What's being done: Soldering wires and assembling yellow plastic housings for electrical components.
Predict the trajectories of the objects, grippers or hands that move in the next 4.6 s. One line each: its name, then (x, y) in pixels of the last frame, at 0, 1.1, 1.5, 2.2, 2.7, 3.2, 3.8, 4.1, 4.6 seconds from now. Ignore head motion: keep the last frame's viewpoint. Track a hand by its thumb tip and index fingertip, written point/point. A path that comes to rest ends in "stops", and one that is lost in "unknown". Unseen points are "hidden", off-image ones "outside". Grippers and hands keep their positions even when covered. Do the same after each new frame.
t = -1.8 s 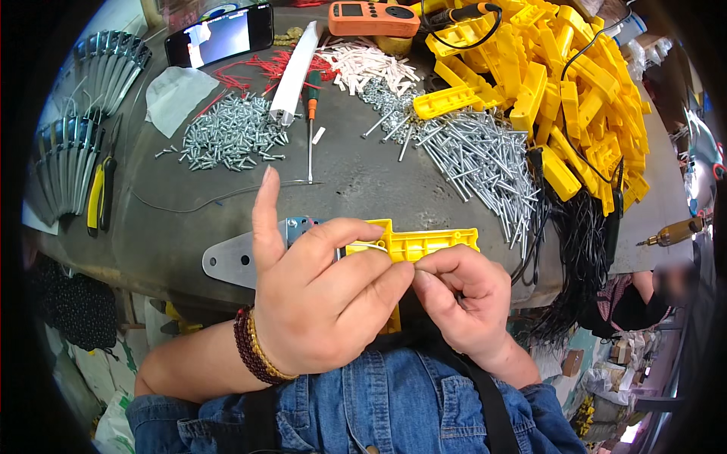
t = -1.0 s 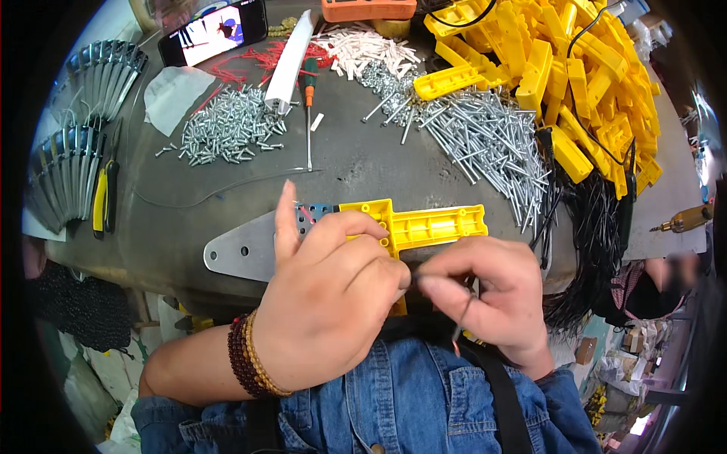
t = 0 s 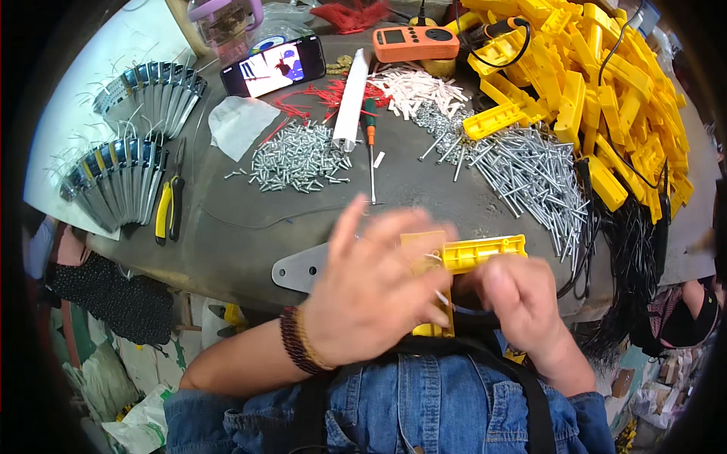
black power cord: (483, 304) (489, 290) (496, 302) (475, 309) (487, 297) (494, 300) (496, 313) (490, 317) (490, 316)
left hand: (430, 296)/(428, 270) (435, 264)/(437, 232) (434, 266)/(460, 211) (439, 276)/(444, 259) (423, 261)/(430, 257) (432, 265)/(439, 256) (433, 268)/(448, 256) (430, 264)/(443, 254) (436, 277)/(443, 267)
right hand: (462, 284)/(466, 281) (465, 270)/(469, 269) (499, 296)/(500, 276) (450, 272)/(462, 269) (465, 273)/(463, 266) (470, 261)/(463, 260) (467, 263)/(465, 265) (470, 274)/(474, 274) (473, 282)/(473, 274)

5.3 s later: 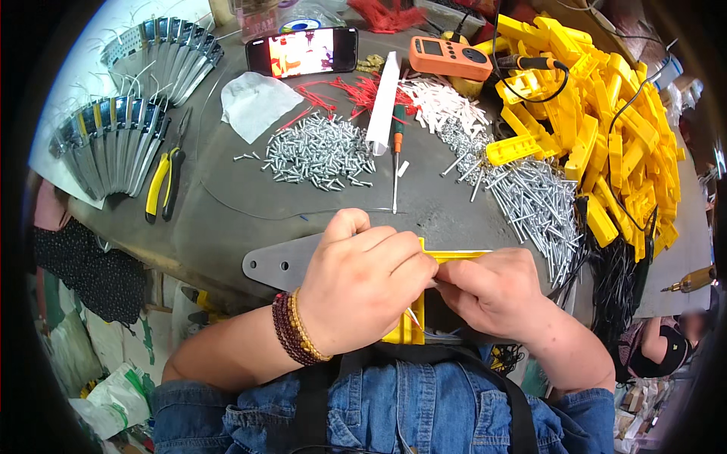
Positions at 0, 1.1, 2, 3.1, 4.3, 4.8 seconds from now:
black power cord: (460, 297) (491, 292) stops
soldering iron: (527, 62) (562, 48) (513, 177) (521, 183) (503, 203) (583, 180)
thin solder wire: (290, 217) (373, 207) (373, 269) (351, 261) (383, 304) (354, 198)
left hand: (421, 284)/(421, 273) (356, 209)/(344, 197) (339, 270)/(345, 262) (342, 295)/(346, 282) (350, 309)/(360, 298) (327, 214)/(346, 178)
right hand: (443, 285)/(451, 281) (579, 54)/(582, 45) (554, 142)/(524, 135) (570, 147)/(542, 135) (552, 157)/(520, 147) (632, 165)/(604, 139)

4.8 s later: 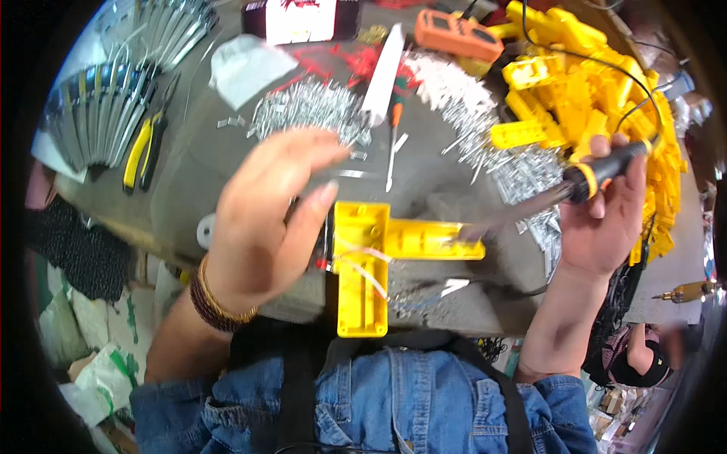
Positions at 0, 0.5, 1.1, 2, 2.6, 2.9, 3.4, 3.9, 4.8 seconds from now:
yellow housing with metal plate: (362, 236) (362, 236) (370, 239) (370, 233) (372, 228) (373, 227) (373, 235) stops
black power cord: (491, 285) (491, 285) (495, 271) (462, 235) (464, 229) (460, 232) (457, 251) (444, 260) (454, 265)
soldering iron: (591, 176) (561, 48) (540, 57) stops
thin solder wire: (346, 174) (154, 240) stops
left hand: (317, 188)/(340, 150) (324, 200)/(336, 178) (358, 273)/(359, 259) (358, 249)/(343, 245) (365, 232)/(346, 239) (366, 244)/(349, 241) (376, 233)/(364, 223) (373, 237)/(361, 226) (370, 250)/(359, 242)
right hand: (642, 168)/(616, 137) (576, 53)/(578, 38) (480, 280)/(488, 267) (420, 250)/(426, 237) (431, 226)/(432, 222) (423, 229)/(428, 221) (430, 239)/(437, 228) (416, 249)/(423, 239) (422, 250)/(426, 240)

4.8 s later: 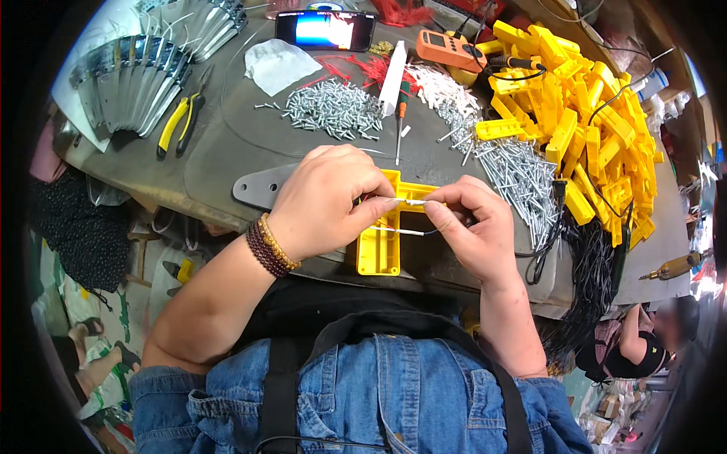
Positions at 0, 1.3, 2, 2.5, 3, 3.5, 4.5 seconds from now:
yellow housing with metal plate: (383, 202) (397, 177) (396, 188) (394, 191) (396, 187) (396, 184) (394, 191)
black power cord: (454, 218) (451, 225) (477, 239) stops
green and orange screwdriver: (402, 110) (402, 110) (416, 111) (520, 89) (490, 124) (488, 134) (479, 157)
long white plastic strip: (393, 78) (393, 78) (388, 69) (373, 62) stops
left hand: (385, 207)/(376, 199) (374, 214)/(367, 206) (383, 198)/(384, 191) (378, 211)/(381, 203) (379, 196)/(382, 182) (382, 190)/(387, 180) (370, 199)/(388, 190)
right hand: (428, 206)/(430, 199) (419, 227)/(422, 210) (405, 92)/(415, 105) (538, 55)/(502, 73) (536, 63)/(455, 129) (537, 70)/(464, 141) (517, 81)/(459, 158)

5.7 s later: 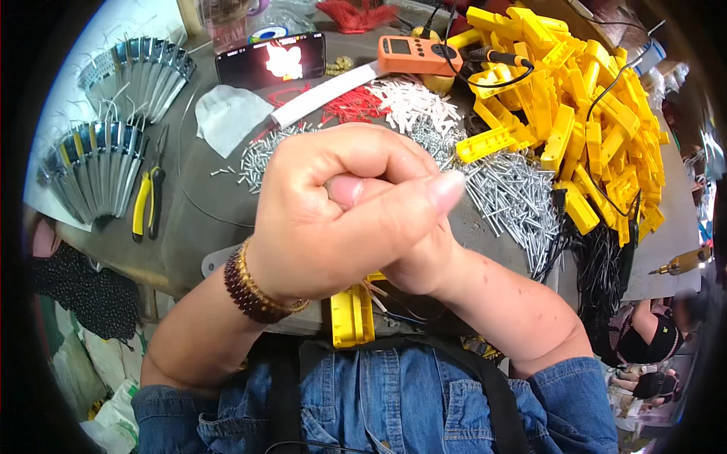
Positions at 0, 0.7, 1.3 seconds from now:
yellow housing with metal plate: (351, 293) (350, 260) (362, 262)
black power cord: (426, 319) (484, 290) (429, 263)
green and orange screwdriver: (363, 210) (394, 102) (394, 102)
left hand: (444, 215)/(431, 216) (394, 329)/(400, 311) (364, 311)/(375, 300)
right hand: (340, 239)/(302, 206) (510, 302)/(516, 284) (473, 268)/(465, 254)

